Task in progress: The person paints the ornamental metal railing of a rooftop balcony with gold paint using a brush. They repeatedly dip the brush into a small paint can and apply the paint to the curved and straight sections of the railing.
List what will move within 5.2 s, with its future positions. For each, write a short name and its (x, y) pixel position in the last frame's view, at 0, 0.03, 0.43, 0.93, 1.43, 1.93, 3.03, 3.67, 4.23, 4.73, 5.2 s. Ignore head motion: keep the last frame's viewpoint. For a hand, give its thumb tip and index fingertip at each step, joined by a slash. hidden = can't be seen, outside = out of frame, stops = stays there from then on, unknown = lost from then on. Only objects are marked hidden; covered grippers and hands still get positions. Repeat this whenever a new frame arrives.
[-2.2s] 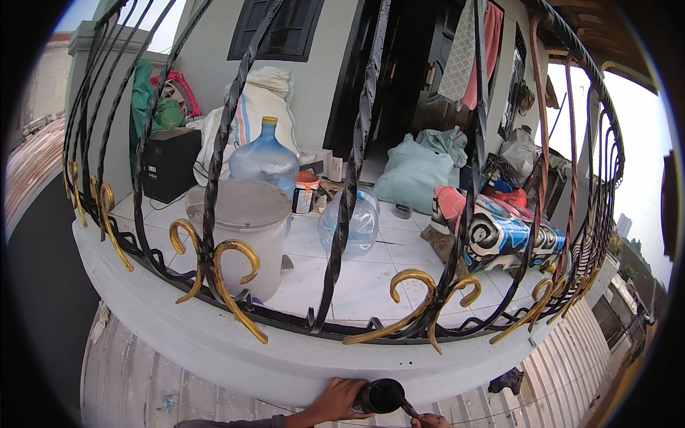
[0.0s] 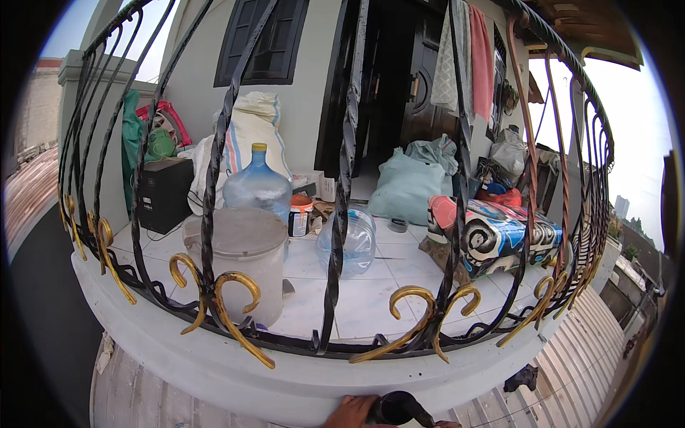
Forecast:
small can of black paint: (395, 409) (394, 409) (388, 409) (382, 409) (379, 410) (380, 409) (383, 408) stops
paintbrush with red-tipped handle: (425, 418) (424, 419) (422, 422) (421, 422) (420, 418) (564, 320) (568, 139) hidden hidden hidden (557, 145)
right hand: (431, 427)/(434, 424) (432, 427)/(434, 424) (424, 426)/(426, 423) (418, 426)/(422, 420) (436, 417)/(425, 416) (577, 323)/(577, 316) (573, 122)/(573, 126) (571, 107)/(573, 113) (571, 108)/(572, 115) (555, 79)/(556, 85) (557, 111)/(559, 115)

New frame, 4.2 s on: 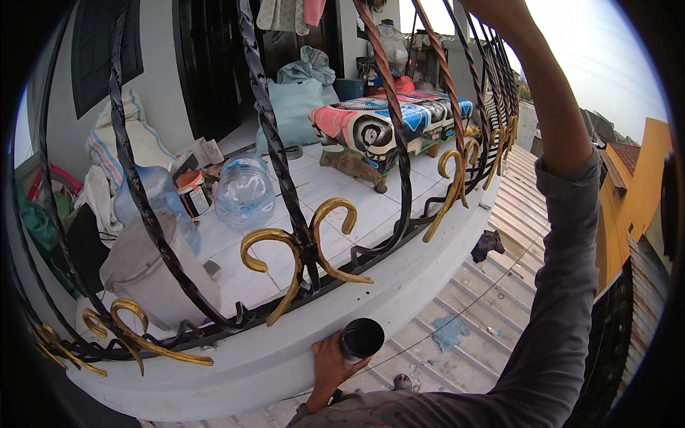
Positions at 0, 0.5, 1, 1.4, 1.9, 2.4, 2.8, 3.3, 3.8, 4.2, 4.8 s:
small can of black paint: (362, 339) (361, 340) (364, 340) (363, 340) (361, 340) (362, 342) (359, 345) (357, 347) (361, 345) (358, 346) (342, 347)
paintbrush with red-tipped handle: hidden hidden (407, 8) (403, 3) outside (544, 96) (403, 335) (364, 336) (378, 328) (393, 326) (384, 328)
right hand: outside outside outside outside outside (561, 98)/(555, 87) (404, 343)/(408, 333) (366, 343)/(365, 336) (373, 335)/(373, 328) (391, 326)/(394, 323) (386, 326)/(385, 325)

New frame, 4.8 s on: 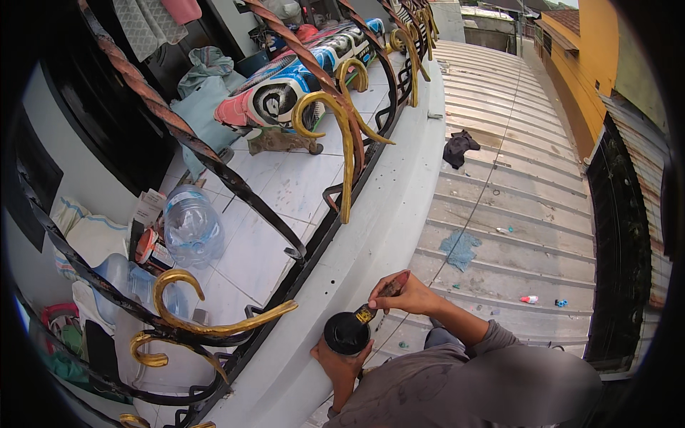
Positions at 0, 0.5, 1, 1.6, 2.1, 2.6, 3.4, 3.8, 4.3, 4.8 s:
small can of black paint: (347, 334) (341, 340) (339, 341) (345, 337) (355, 328) stops
paintbrush with red-tipped handle: (371, 307) (364, 309) (362, 312) (370, 307) (411, 172) (83, 15) (80, 49) (85, 26) (136, 33) (110, 47)
left hand: (373, 344)/(336, 330) (370, 347)/(330, 336) (364, 351)/(319, 338) (373, 344)/(338, 331) (377, 338)/(338, 327) stops
right hand: (371, 305)/(372, 303) (362, 307)/(362, 305) (361, 309)/(360, 309) (369, 306)/(370, 304) (435, 155)/(435, 149) unknown

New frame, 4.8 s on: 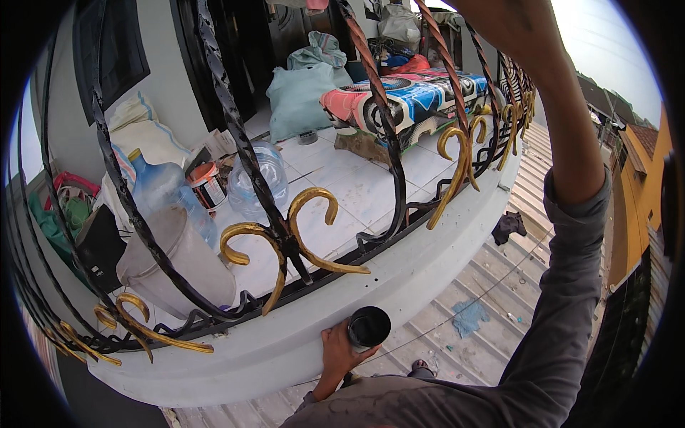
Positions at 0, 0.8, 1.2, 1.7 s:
paintbrush with red-tipped handle: (377, 16) (350, 8) outside (337, 5)

